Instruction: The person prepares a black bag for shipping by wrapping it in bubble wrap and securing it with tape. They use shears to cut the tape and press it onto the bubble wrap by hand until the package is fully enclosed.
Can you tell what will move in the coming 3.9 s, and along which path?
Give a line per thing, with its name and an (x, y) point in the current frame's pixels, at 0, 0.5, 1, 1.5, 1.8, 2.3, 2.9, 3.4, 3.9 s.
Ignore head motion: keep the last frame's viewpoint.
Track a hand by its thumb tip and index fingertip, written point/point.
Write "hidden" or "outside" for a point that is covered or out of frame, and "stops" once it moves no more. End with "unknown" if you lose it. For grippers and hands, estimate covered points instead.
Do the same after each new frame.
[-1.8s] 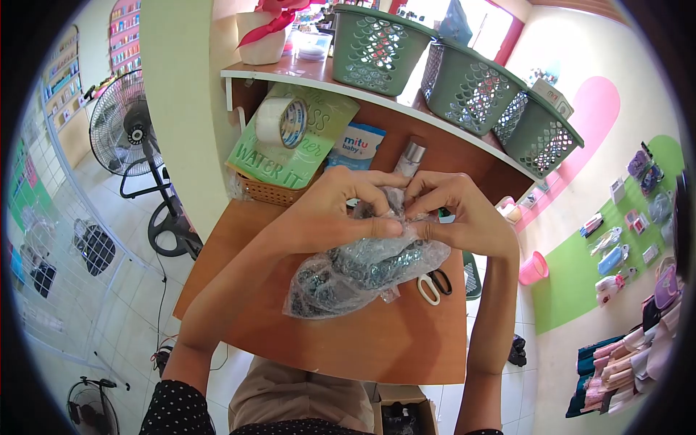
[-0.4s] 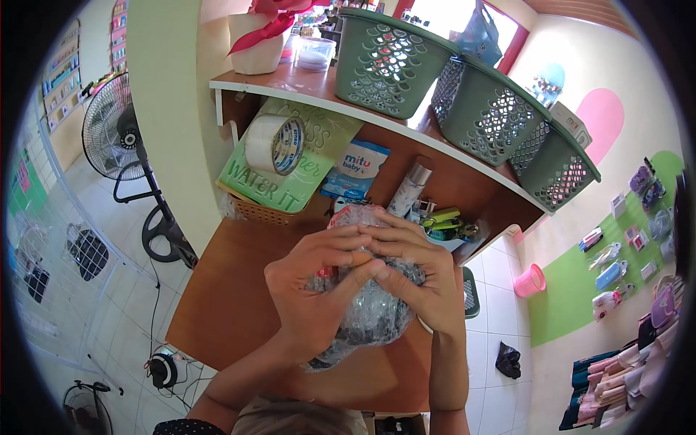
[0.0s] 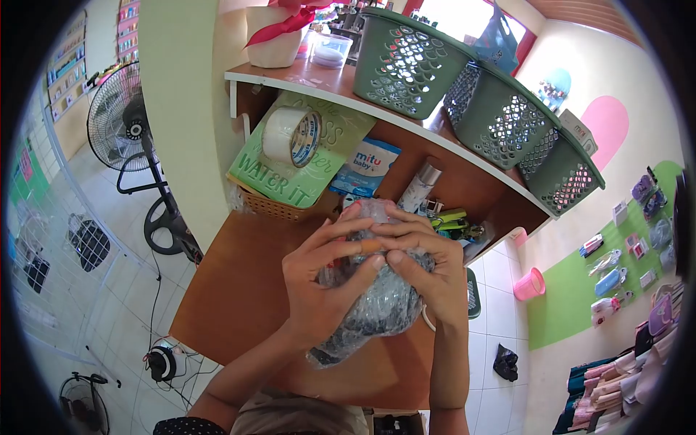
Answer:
bubble-wrapped black bag: (373, 291) (372, 286) (367, 285) (359, 292) (371, 292) (348, 299) (352, 292) stops
roll of clear packing tape: (293, 136) (293, 136) (293, 136) (293, 136) (293, 136) (289, 134) (475, 183) (494, 290) (493, 298)
left hand: (378, 263)/(378, 242) (378, 257)/(375, 245) (376, 255)/(372, 243) (375, 254)/(369, 243) (382, 255)/(379, 246) (380, 259)/(374, 246) (402, 270)/(397, 265) (427, 287)/(425, 277) (425, 283)/(425, 277)
right hand: (386, 259)/(377, 240) (384, 251)/(403, 199) (380, 248)/(411, 174) (381, 244)/(399, 187) (394, 172)/(404, 132) (298, 96)/(301, 105) (452, 102)/(440, 110) (469, 231)/(463, 239) (468, 249)/(458, 257)

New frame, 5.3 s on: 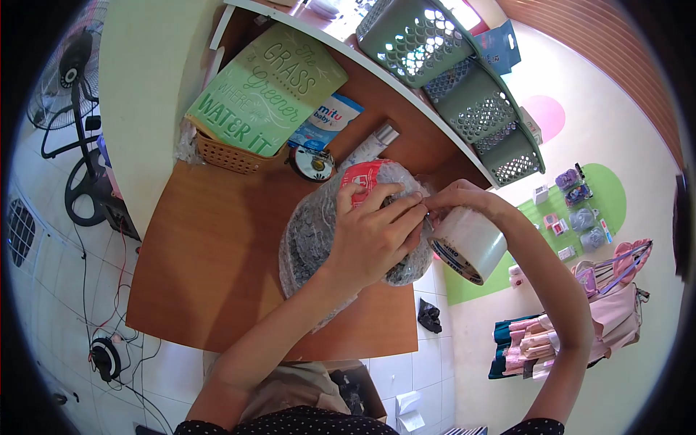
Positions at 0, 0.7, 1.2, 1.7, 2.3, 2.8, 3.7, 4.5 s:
bubble-wrapped black bag: (348, 236) (354, 232) (370, 238) (366, 232) (363, 222) (325, 209) (292, 230) (295, 231)
roll of clear packing tape: (468, 245) (460, 233) (465, 270) (395, 302) (392, 267) (380, 244) (327, 181) (352, 200)
left hand: (413, 225)/(420, 210) (402, 218)/(408, 201) (399, 211)/(404, 198) (379, 186)/(381, 178) (374, 240)/(375, 163) (324, 193)/(297, 137) (213, 191)/(183, 155) (264, 253)/(279, 197)
right hand: (432, 206)/(423, 214) (441, 274)/(479, 230) (464, 281)/(496, 247) (378, 321)/(416, 292) (377, 284)/(403, 252) (381, 269)/(386, 225) (336, 186)/(307, 137) (369, 205)/(323, 177)

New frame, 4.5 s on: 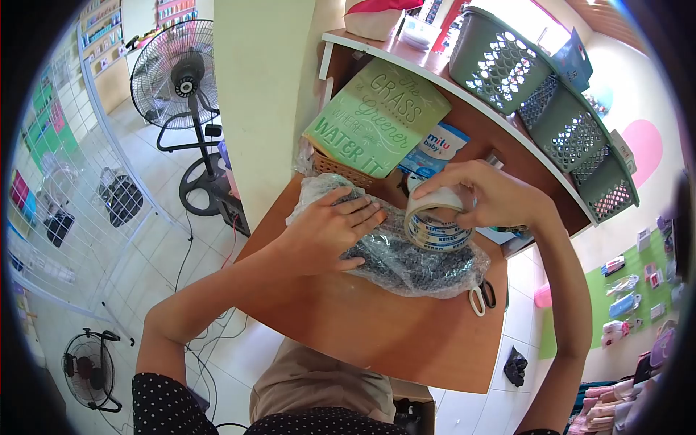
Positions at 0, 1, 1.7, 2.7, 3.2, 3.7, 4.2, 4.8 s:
bubble-wrapped black bag: (391, 245) (385, 259) (359, 294) (368, 281) (372, 273) (373, 271) (389, 265) (389, 265)
roll of clear packing tape: (439, 217) (395, 216) (387, 264) (344, 239) (278, 244) (285, 250) (281, 246) (262, 261)
shears with black and white handles: (480, 291) (480, 291) (480, 291) (480, 291) (480, 291) (480, 291) (479, 283) (478, 276)
left hand: (360, 259)/(381, 212) (409, 259)/(389, 226) (355, 317)/(369, 259) (322, 259)/(310, 203) (261, 258)/(232, 209) (263, 261)/(236, 208) (256, 266)/(232, 213) (240, 285)/(215, 233)
right hand: (458, 227)/(417, 196) (442, 306)/(429, 204) (377, 373)/(398, 310) (394, 293)/(385, 262) (385, 290)/(376, 264) (363, 296)/(348, 263) (453, 118)/(461, 90) (479, 297)/(486, 292)

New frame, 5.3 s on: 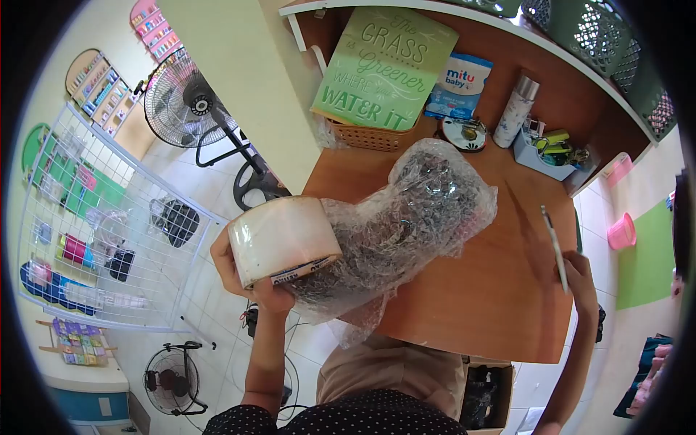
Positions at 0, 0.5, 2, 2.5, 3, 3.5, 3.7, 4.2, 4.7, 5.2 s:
bubble-wrapped black bag: (386, 234) (386, 234) (386, 234) (386, 234) (386, 234) (386, 234) (386, 234) (386, 234) (386, 234) (389, 208)
roll of clear packing tape: (284, 241) (277, 244) (274, 270) (272, 276) (295, 276) (331, 125) (324, 56) (354, 41) (360, 41) (360, 41)
shears with black and white handles: (557, 250) (416, 329) (522, 269) (522, 279) stops
left hand: (257, 269)/(235, 224) (248, 269)/(215, 233) (215, 298)/(243, 225) (234, 295)/(260, 220) (280, 254)/(253, 249) (356, 174)/(289, 128) (353, 90)/(299, 71) (379, 68)/(330, 60) (355, 105)/(287, 77) (347, 254)/(278, 177)
right hand: (557, 259)/(558, 263) (469, 366)/(403, 348) (524, 298)/(539, 293) (339, 279)/(335, 269) (378, 252)/(375, 254) (377, 43)/(393, 38) outside outside outside (468, 242)/(517, 184)

